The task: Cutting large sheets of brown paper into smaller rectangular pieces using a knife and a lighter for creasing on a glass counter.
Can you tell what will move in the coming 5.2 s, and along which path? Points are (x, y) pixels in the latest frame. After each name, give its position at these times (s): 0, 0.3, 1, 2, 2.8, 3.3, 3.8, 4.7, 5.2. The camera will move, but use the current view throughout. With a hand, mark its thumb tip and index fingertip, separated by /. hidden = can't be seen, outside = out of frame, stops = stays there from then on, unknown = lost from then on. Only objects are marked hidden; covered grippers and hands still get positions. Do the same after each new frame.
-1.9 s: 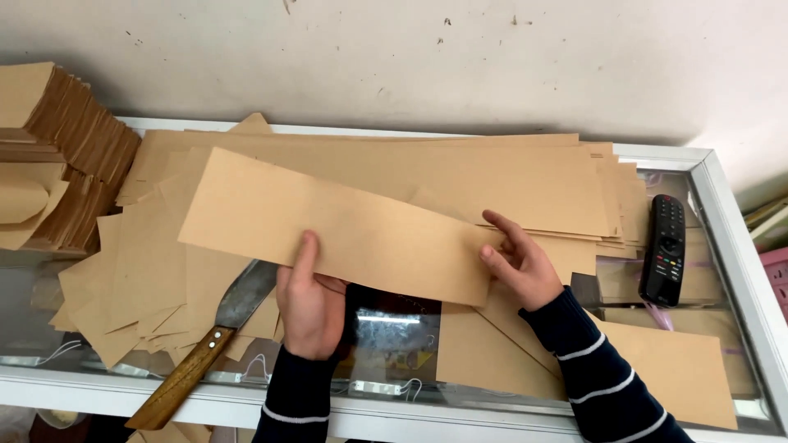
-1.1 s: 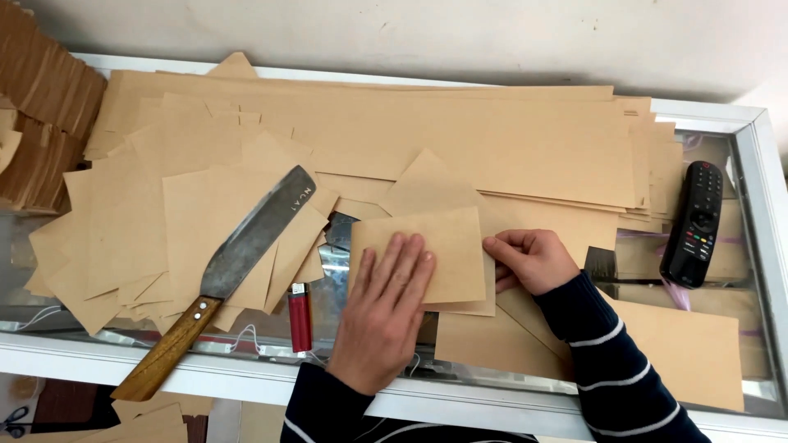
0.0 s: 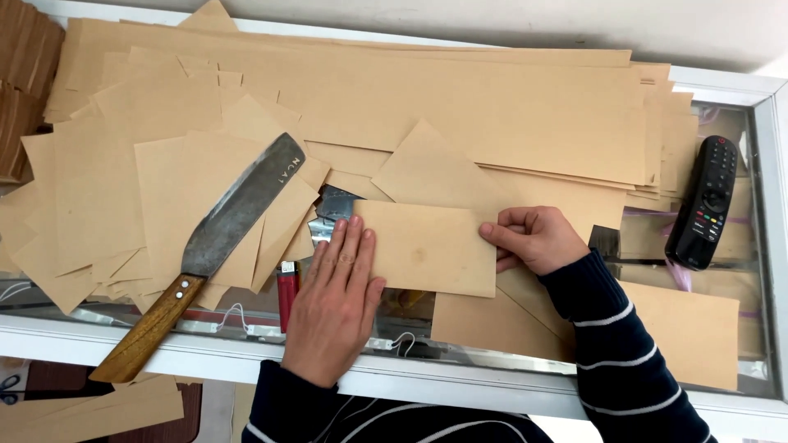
brown paper strip: (421, 247) (423, 249) (423, 251) (413, 260) (436, 256) (436, 260) (444, 250) stops
red lighter: (287, 295) (287, 295) (287, 295) (287, 295) (327, 286) (372, 264) (365, 242) (372, 244) (369, 260)
left hand: (383, 281)/(370, 230) (382, 280)/(373, 230) (383, 280)/(375, 231) (413, 292)/(397, 243) (325, 303)/(319, 282) (373, 274)/(378, 254) (368, 251)/(371, 234) (371, 257)/(375, 239) (368, 273)/(372, 253)
right hand: (482, 226)/(493, 243) (483, 226)/(492, 243) (483, 228)/(494, 244) (417, 252)/(407, 232) (458, 199)/(435, 173) (433, 226)/(415, 208) (408, 258)/(407, 249) stops

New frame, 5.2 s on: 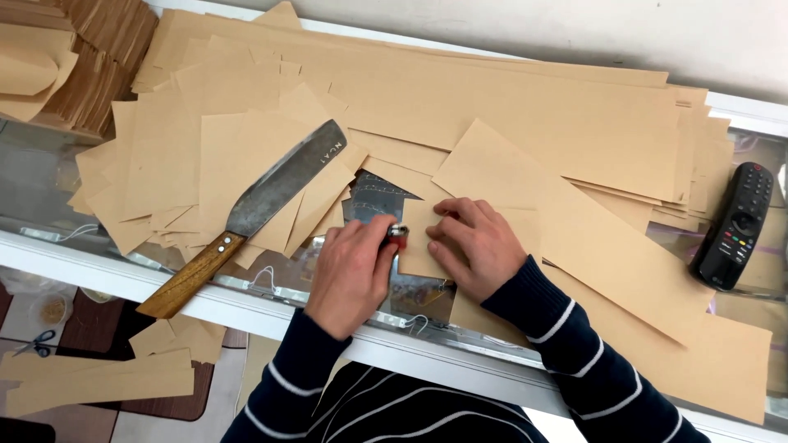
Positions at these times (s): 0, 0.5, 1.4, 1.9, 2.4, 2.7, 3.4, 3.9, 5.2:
brown paper strip: (465, 244) (468, 243) (440, 241) (457, 231) (473, 218) (481, 214) (481, 216) (479, 219) (473, 254)
wooden-handled knife: (249, 217) (249, 217) (249, 217) (245, 221) (253, 232) (275, 244) (273, 245) (273, 247) (346, 240)
red lighter: (395, 237) (394, 271) (368, 273) (354, 273) stops
left hand: (393, 250)/(399, 232) (389, 286)/(399, 266) (388, 238)/(372, 266) (250, 258)/(216, 231) (249, 277)/(217, 252) (263, 285)/(234, 262) (263, 285)/(234, 264) (261, 286)/(231, 265) (323, 284)/(302, 247)
right hand: (428, 245)/(432, 236) (432, 243)/(431, 235) (466, 237)/(469, 236) (469, 237)/(453, 235) (485, 224)/(468, 222) (494, 219)/(478, 218) (494, 221)/(478, 217) (492, 223)/(476, 222) (467, 262)/(481, 264)

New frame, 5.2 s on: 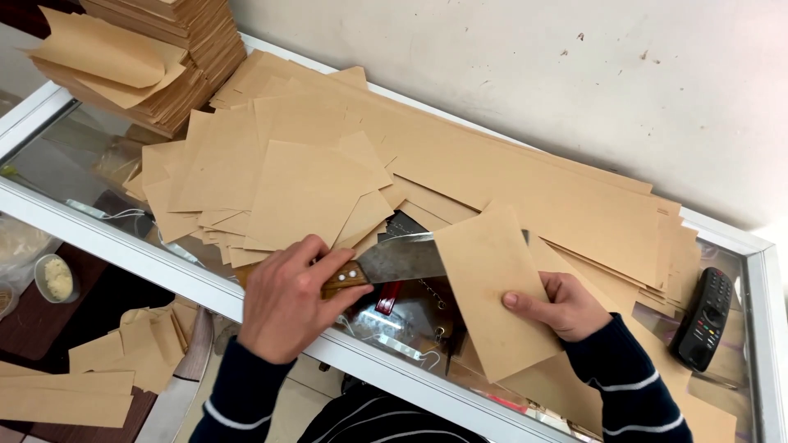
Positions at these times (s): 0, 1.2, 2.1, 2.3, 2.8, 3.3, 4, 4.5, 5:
brown paper strip: (496, 293) (504, 298) (472, 303) (487, 302) (469, 307) (471, 314) (490, 275) (480, 257) (302, 172)
wooden-handled knife: (384, 262) (372, 263) (395, 260) (388, 256) (394, 259) (391, 261) (349, 237) (371, 246) (371, 246)
left hand: (364, 295)/(351, 258) (351, 295)/(340, 257) (380, 290)/(371, 251) (363, 288)/(355, 250) (381, 291)/(372, 250) (377, 292)/(369, 253) (338, 276)/(319, 248) (456, 301)/(412, 231) (292, 203)/(231, 162)
right hand: (491, 299)/(501, 304) (500, 302)/(511, 307) (461, 308)/(477, 312) (481, 305)/(494, 310) (463, 312)/(478, 315) (465, 316)/(477, 319) (490, 278)/(496, 296) (500, 268)/(480, 295) (516, 256)/(521, 293)

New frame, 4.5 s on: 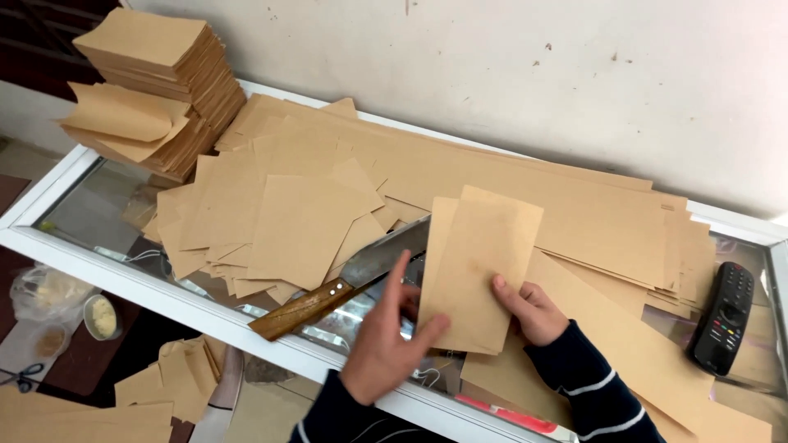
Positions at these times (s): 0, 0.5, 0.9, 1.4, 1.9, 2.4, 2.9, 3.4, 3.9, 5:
brown paper strip: (478, 271) (298, 203) (280, 219) stops
left hand: (444, 318)/(401, 252) (286, 235)/(229, 202) (320, 278)/(328, 288) (287, 426)/outside outside outside outside outside outside outside
right hand: (497, 280)/(481, 309) (511, 267)/(520, 305) (553, 250)/(541, 265) (464, 337)/(461, 356) outside outside outside outside outside outside

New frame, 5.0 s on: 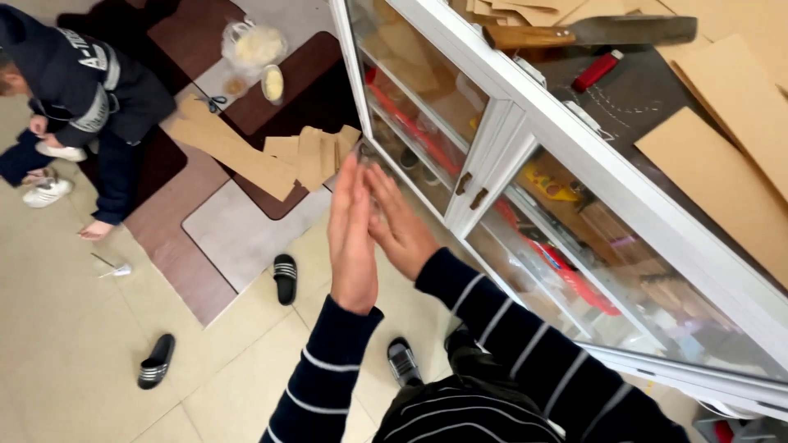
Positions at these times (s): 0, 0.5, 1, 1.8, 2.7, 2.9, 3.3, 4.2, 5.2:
brown paper strip: (745, 105) (745, 105) (774, 136) (738, 74) (703, 105) (694, 108) (694, 102) (684, 102) (685, 105)
left hand: (360, 182)/(358, 158) (505, 165)/(503, 177) (694, 88)/(688, 93) outside/(697, 11) (722, 108)/(787, 70) (709, 121)/(764, 87) (711, 112)/(757, 85) (727, 124)/(748, 88) (667, 77)/(690, 48)
right hand: (369, 214)/(366, 175) (617, 95)/(581, 84) (768, 143)/outside (765, 110)/(763, 112) (740, 153)/(720, 160) (756, 140)/(724, 153) (773, 131)/(731, 147) (728, 133)/(725, 149) (729, 141)/(722, 154)

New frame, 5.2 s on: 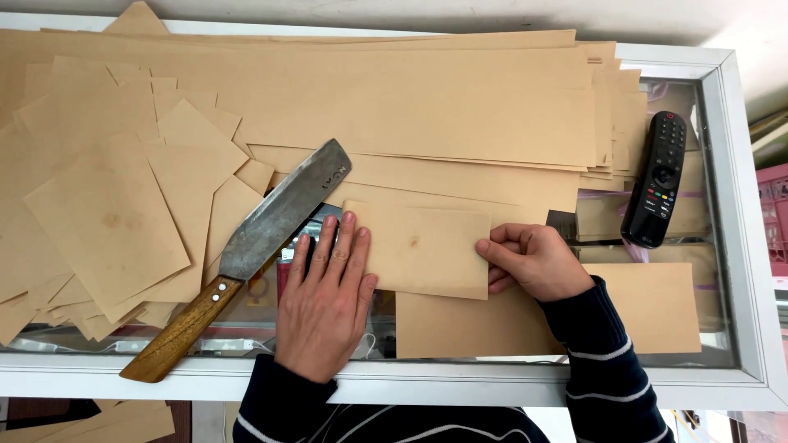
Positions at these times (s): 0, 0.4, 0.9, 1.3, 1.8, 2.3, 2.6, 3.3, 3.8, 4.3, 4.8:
red lighter: (284, 276) (284, 276) (284, 276) (284, 276) (284, 276) (284, 276) (293, 276) (399, 234) (400, 218) (400, 229) (402, 251)
brown paper strip: (415, 249) (414, 250) (414, 250) (434, 249) (468, 252) (471, 253) stops
left hand: (373, 276)/(366, 226) (375, 276)/(366, 226) (375, 277)/(367, 226) (395, 276)/(386, 228) (429, 285)/(422, 235) (408, 283)/(395, 240) (314, 298)/(288, 258) (398, 244)/(402, 229) (396, 226)/(402, 214) (394, 239)/(400, 230) (398, 265)/(403, 253)
right hand: (477, 244)/(482, 256) (478, 244)/(485, 256) (477, 244)/(486, 257) (499, 243)/(508, 255) (531, 231)/(551, 221) (426, 243)/(421, 227) (426, 242)/(422, 226) (421, 253)/(425, 253) stops

